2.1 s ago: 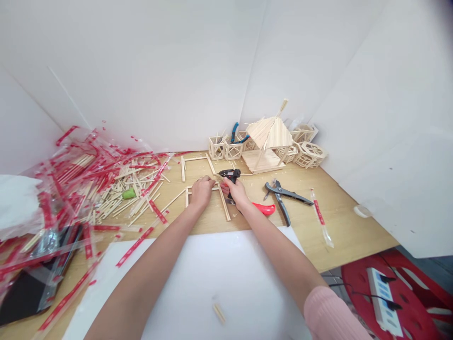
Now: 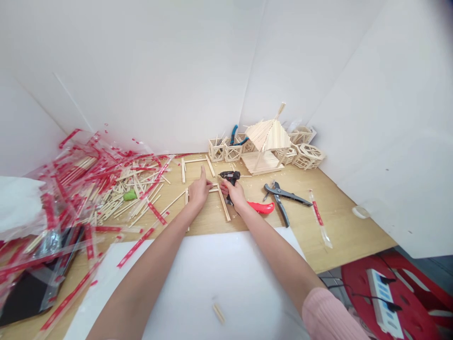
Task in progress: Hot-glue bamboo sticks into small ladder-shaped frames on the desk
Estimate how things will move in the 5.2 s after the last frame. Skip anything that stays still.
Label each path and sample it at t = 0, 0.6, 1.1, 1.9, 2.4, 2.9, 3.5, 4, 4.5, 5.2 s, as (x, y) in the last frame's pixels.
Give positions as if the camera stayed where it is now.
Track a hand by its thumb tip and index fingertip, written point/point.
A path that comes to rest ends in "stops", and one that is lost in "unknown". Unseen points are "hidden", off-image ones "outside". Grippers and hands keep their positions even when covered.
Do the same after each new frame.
black hot glue gun: (231, 178) (231, 178) (231, 178) (232, 177) (249, 167) (257, 163) (340, 204) (336, 205) stops
left hand: (212, 184)/(206, 167) (211, 185)/(211, 173) (210, 184)/(213, 175) (206, 175)/(205, 167) (187, 152)/(188, 154) (224, 201)/(225, 199) unknown
right hand: (224, 180)/(224, 180) (224, 180)/(225, 180) (224, 180)/(224, 180) (225, 179)/(226, 178) (242, 169)/(241, 167) (251, 165)/(249, 164) (327, 204)/(330, 208) (325, 208)/(332, 214) (314, 190)/(335, 179) (210, 172)/(214, 172)

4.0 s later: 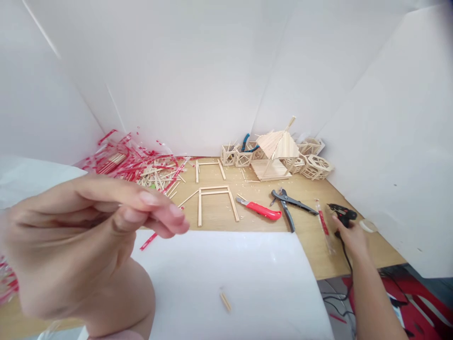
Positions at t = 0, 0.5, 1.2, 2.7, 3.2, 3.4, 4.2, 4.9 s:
bamboo frame with two crossbars: (216, 194) (216, 194) (216, 194) (215, 193) (212, 184) (211, 177) (208, 167) (208, 167)
H-shaped bamboo frame with one crossbar: (209, 164) (209, 164) (208, 165) (174, 100) (154, 90) (153, 88) (215, 145) (214, 192)
right hand: (331, 218)/(338, 224) (319, 197)/(340, 189) (222, 174)/(225, 175) (235, 206)/(238, 205) (231, 195)/(232, 196) (228, 186)/(229, 187) (237, 177)/(229, 172) (234, 204)/(231, 204)

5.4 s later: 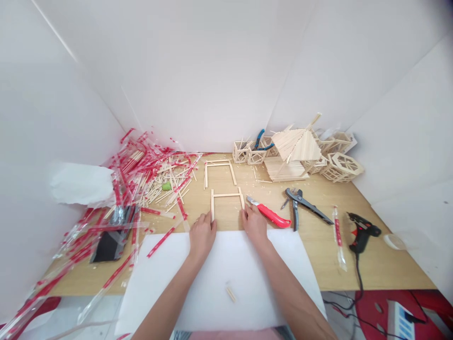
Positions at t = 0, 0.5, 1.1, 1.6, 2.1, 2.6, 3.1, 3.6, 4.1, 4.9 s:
red utility knife: (270, 215) (281, 216) stops
small bunch of loose bamboo sticks: hidden hidden hidden hidden hidden hidden (178, 159) (143, 155) (183, 189) hidden
red and clear chopstick wrapper: hidden hidden hidden hidden hidden hidden hidden (160, 183) (191, 250) hidden
left hand: (213, 221)/(211, 214) (213, 218)/(211, 211) (178, 214)/(178, 206) (170, 189)/(168, 187) (160, 186)/(161, 183) (168, 174)/(173, 171) (171, 167)/(171, 167) (154, 159)/(155, 158) (192, 200)/(187, 194) (135, 191)/(135, 192)
right hand: (245, 210)/(244, 205) (257, 201)/(259, 196) (255, 205)/(252, 201) (257, 205)/(253, 202) (258, 205)/(254, 202) (258, 204)/(254, 203) (258, 203)/(255, 202) (255, 203)/(252, 201) (203, 220)/(202, 214) (219, 256)/(218, 259)

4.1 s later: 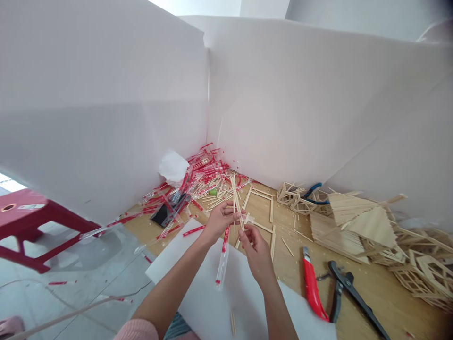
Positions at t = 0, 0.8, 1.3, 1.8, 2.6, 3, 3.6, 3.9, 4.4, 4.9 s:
short bamboo offcuts: (234, 323) (234, 323) (234, 323) (234, 323) (234, 323) (234, 323) (234, 323) (232, 317) (244, 232) (263, 245)
pair of bamboo chopsticks: hidden hidden hidden hidden (262, 242) (270, 302) (313, 301) (308, 298) (302, 299) (298, 300)
left hand: (242, 213)/(236, 206) (195, 184)/(194, 185) unknown
right hand: (242, 234)/(240, 229) (237, 278)/(232, 281) (241, 278)/(235, 280) (244, 277)/(237, 278) (256, 278)/(250, 295) (295, 290)/(280, 295) (361, 320)/(344, 319) (351, 313)/(337, 312) (344, 312)/(332, 314) (341, 314)/(327, 314)

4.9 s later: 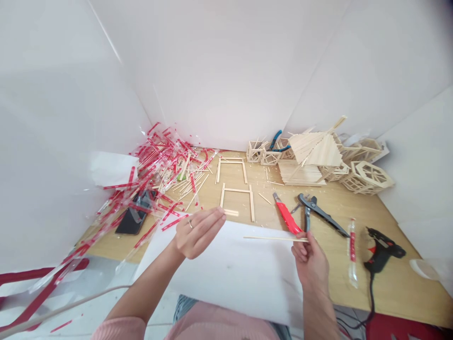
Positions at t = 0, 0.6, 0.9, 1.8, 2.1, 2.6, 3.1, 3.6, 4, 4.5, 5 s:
short bamboo offcuts: (231, 212) (256, 204) (273, 190) hidden hidden hidden hidden hidden hidden hidden hidden
pair of bamboo chopsticks: (277, 238) (268, 266) (269, 265) (286, 200) (265, 192) (247, 174) (241, 165) (237, 161) (233, 161) stops
left hand: (215, 227)/(226, 225) (251, 205)/(254, 206) (268, 193)/(269, 193) (273, 198)/(273, 194) (255, 179)/(258, 180) (237, 166)/(236, 164) (224, 161)/(223, 158) stops
right hand: (309, 233)/(299, 238) (298, 236)/(289, 250) (296, 236)/(283, 250) (325, 220)/(309, 214) (297, 210)/(286, 205) (279, 188)/(273, 183) (281, 174)/(272, 172) (277, 162)/(270, 160) (269, 162)/(264, 163) (270, 165)/(265, 163) (270, 168)/(267, 166)

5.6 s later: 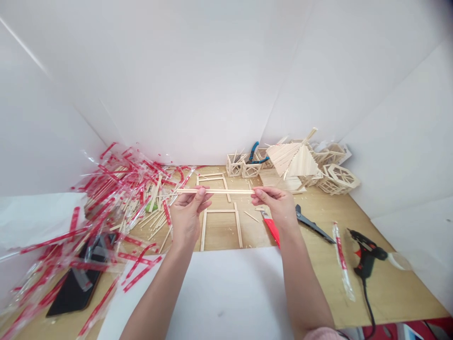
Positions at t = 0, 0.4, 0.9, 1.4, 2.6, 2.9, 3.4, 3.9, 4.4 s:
pair of bamboo chopsticks: (215, 191) (217, 197) (217, 201) (218, 205) stops
left hand: (204, 190)/(201, 187) (207, 194)/(205, 193) (209, 201)/(210, 200) (208, 205)/(208, 208) stops
right hand: (257, 191)/(255, 188) (241, 196)/(241, 197) (236, 199)/(237, 200) (236, 200)/(236, 201) (237, 204)/(233, 201) (236, 204)/(232, 203) stops

